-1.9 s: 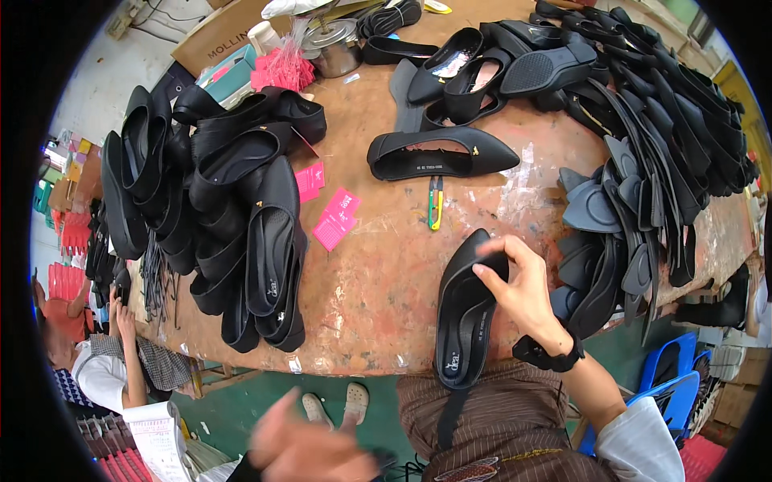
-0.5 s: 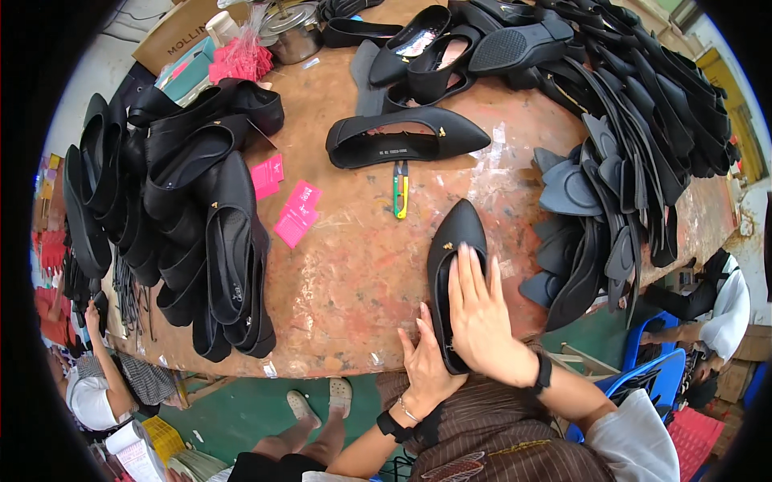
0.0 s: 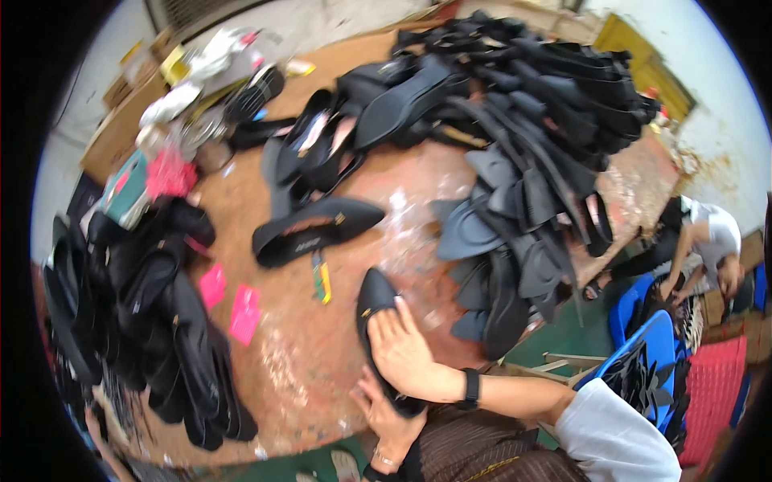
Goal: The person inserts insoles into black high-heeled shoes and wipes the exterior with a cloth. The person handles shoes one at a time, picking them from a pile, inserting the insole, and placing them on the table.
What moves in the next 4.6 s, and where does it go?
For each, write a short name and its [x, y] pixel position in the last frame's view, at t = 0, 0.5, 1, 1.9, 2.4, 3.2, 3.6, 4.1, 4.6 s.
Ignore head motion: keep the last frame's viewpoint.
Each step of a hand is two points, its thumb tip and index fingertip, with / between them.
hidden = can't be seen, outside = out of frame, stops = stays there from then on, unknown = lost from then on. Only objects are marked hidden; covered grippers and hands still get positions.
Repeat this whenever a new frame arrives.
black pointed shoe: [381, 337] [310, 342] [67, 272] [53, 294] hidden hidden hidden hidden hidden
black insole: hidden hidden [513, 153] [499, 35] [434, 265] [380, 286] [385, 276] [387, 283] [386, 273]
left hand: [424, 397]/[362, 375] [307, 431]/[263, 419] [80, 310]/[59, 300] [200, 351]/[142, 308] [453, 397]/[414, 363] [473, 395]/[464, 349] [456, 387]/[403, 349] [439, 388]/[403, 371] [454, 386]/[442, 381]
right hand: [377, 336]/[378, 319] [467, 320]/[442, 308] [522, 149]/[527, 159] [578, 141]/[563, 124] [439, 361]/[404, 325] [455, 325]/[423, 324] [428, 365]/[414, 298] [422, 366]/[405, 300] [446, 323]/[429, 299]

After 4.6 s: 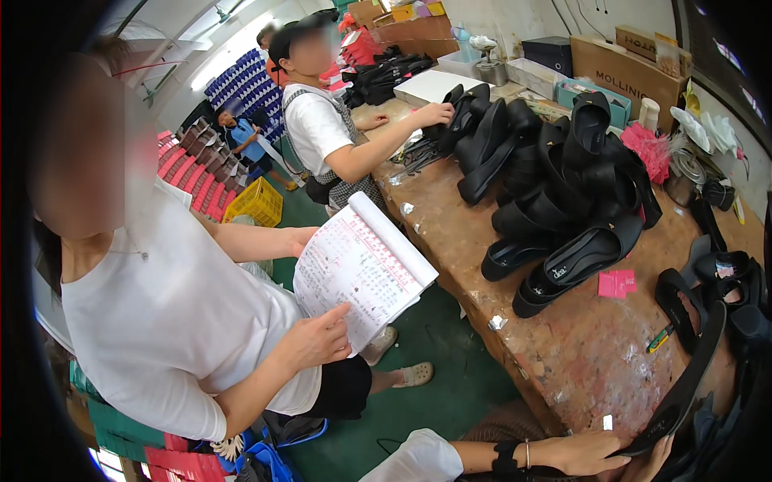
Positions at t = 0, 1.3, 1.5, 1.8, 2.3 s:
black insole: [688, 386] [630, 376] [622, 383] [629, 381] [615, 391]
black insole: hidden [600, 466] [599, 466] [592, 467] [573, 463]
left hand: [617, 465]/[606, 456] [624, 442]/[617, 437] [624, 444]/[618, 437] [619, 448]/[619, 438] [609, 450]/[604, 442]
right hand: [660, 439]/[664, 422] [635, 437]/[637, 428] [643, 435]/[643, 426] [657, 432]/[645, 431] [664, 427]/[650, 433]

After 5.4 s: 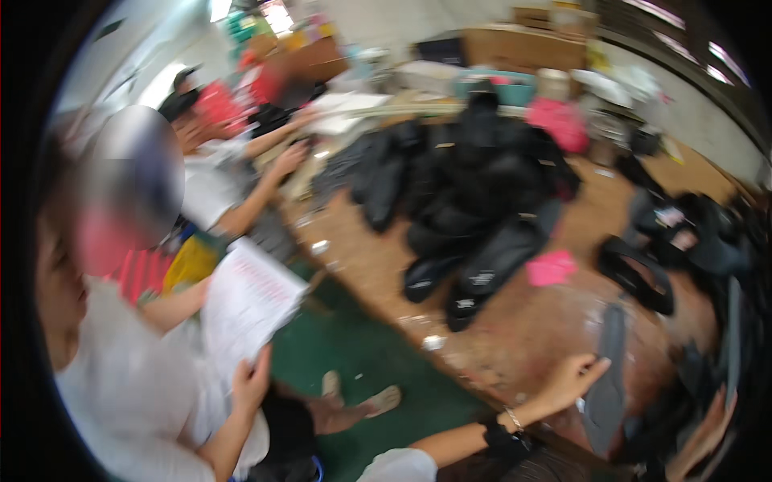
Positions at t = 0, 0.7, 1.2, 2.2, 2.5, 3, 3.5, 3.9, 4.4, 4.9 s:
black pointed shoe: [635, 275] [635, 275] [638, 286] [556, 393] [570, 391] [567, 398] [562, 397] [593, 389] stops
black insole: hidden [729, 372] [731, 404] [620, 391] [574, 406] [560, 411] [563, 402] [598, 386] [580, 403] [583, 402]
black insole: [607, 376] [666, 336] stops
left hand: [603, 361]/[588, 380] [590, 281]/[607, 269] [599, 284]/[602, 278] [525, 430]/[510, 364] [524, 435]/[500, 364] [523, 433]/[521, 373] [515, 399]/[510, 392] [551, 451]/[569, 415] [556, 465]/[556, 448] [557, 465]/[562, 445]

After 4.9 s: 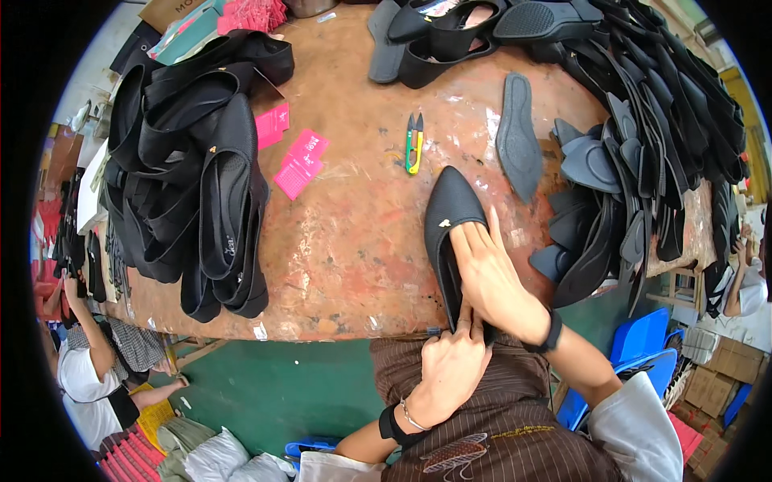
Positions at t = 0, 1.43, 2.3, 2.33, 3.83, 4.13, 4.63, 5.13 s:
black pointed shoe: [457, 249] [84, 102] hidden hidden hidden hidden hidden hidden
black pointed shoe: [466, 26] [466, 26] [430, 272] [418, 286] [425, 266] [447, 241] stops
black insole: [517, 136] [504, 128] [596, 228] [551, 238] [430, 269] [451, 274] [451, 265] [459, 246]
left hand: [486, 346]/[472, 323] [86, 191]/[70, 165] [355, 321]/[349, 318] [350, 335]/[348, 331] [419, 328]/[391, 301] [478, 338]/[463, 316] [475, 343]/[462, 317] [471, 344]/[459, 337]
right hand: [469, 268]/[463, 233] [483, 163]/[515, 134] [613, 248]/[575, 183] [565, 277]/[550, 195] [440, 250]/[434, 217] [464, 275]/[461, 247] [453, 267]/[448, 227] [458, 292]/[448, 243]

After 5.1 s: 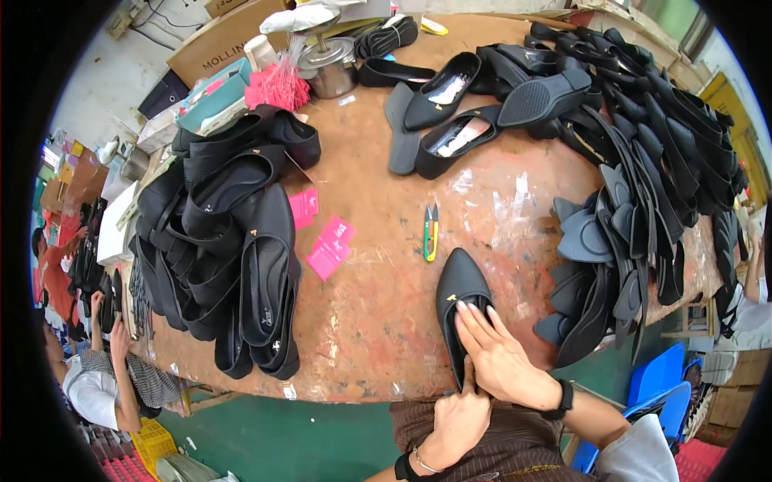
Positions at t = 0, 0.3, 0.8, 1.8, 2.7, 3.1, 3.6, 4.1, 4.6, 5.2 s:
black pointed shoe: [460, 139] [460, 139] [460, 139] [471, 123] [453, 366] [456, 364] [456, 365] [457, 340] [473, 312] [474, 307]
black insole: [401, 129] [401, 129] [401, 129] [510, 153] [565, 316] [474, 366] [467, 368] [459, 336] [482, 353] [472, 334]
left hand: [483, 403]/[473, 397] [490, 396]/[475, 390] [482, 398]/[480, 374] [430, 183]/[426, 151] [414, 415]/[417, 411] [451, 418]/[374, 398] [435, 416]/[395, 380] [446, 396]/[419, 378] [482, 401]/[477, 386] [494, 389]/[484, 363]
right hand: [471, 359]/[461, 318] [467, 338]/[461, 307] [454, 313]/[461, 305] [574, 161]/[585, 137] [571, 318]/[541, 280] [452, 406]/[434, 389] [433, 413]/[413, 402] [469, 352]/[455, 333] [491, 369]/[479, 346] [472, 322]/[472, 300]

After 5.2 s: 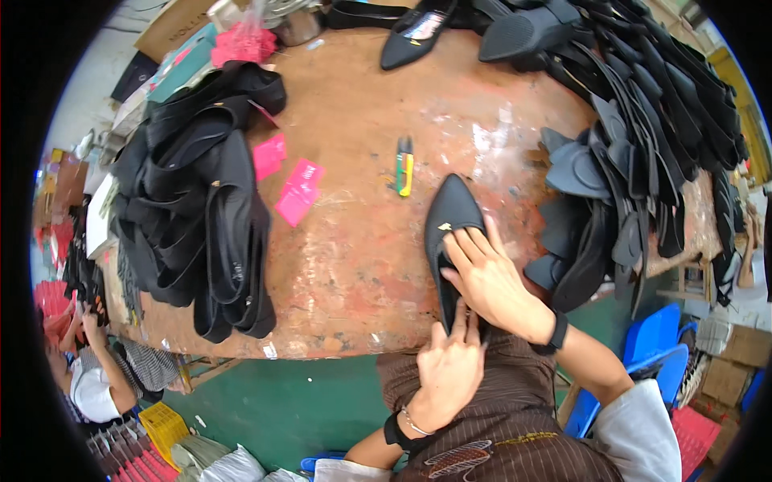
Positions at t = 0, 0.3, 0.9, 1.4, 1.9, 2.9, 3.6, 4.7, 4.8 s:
black pointed shoe: [456, 253] [466, 251] [463, 247] [452, 245] [441, 250] [317, 206] hidden hidden hidden
black pointed shoe: [528, 33] [528, 33] [528, 33] [528, 33] [528, 33] [528, 33] [528, 33] [424, 244] [428, 242]
left hand: [482, 345]/[470, 316] [483, 340]/[472, 320] [494, 336]/[483, 324] [479, 340]/[468, 311] [471, 344]/[462, 322] [319, 350]/[298, 315] [359, 78]/[352, 25] [415, 304]/[419, 293] [424, 311]/[428, 299]
right hand: [455, 270]/[455, 245] [460, 253]/[464, 242] [465, 256]/[460, 230] [443, 266]/[446, 246] [437, 266]/[436, 237] [577, 265]/[570, 247] [627, 248]/[647, 247] [606, 85]/[609, 82] [611, 85]/[613, 83]

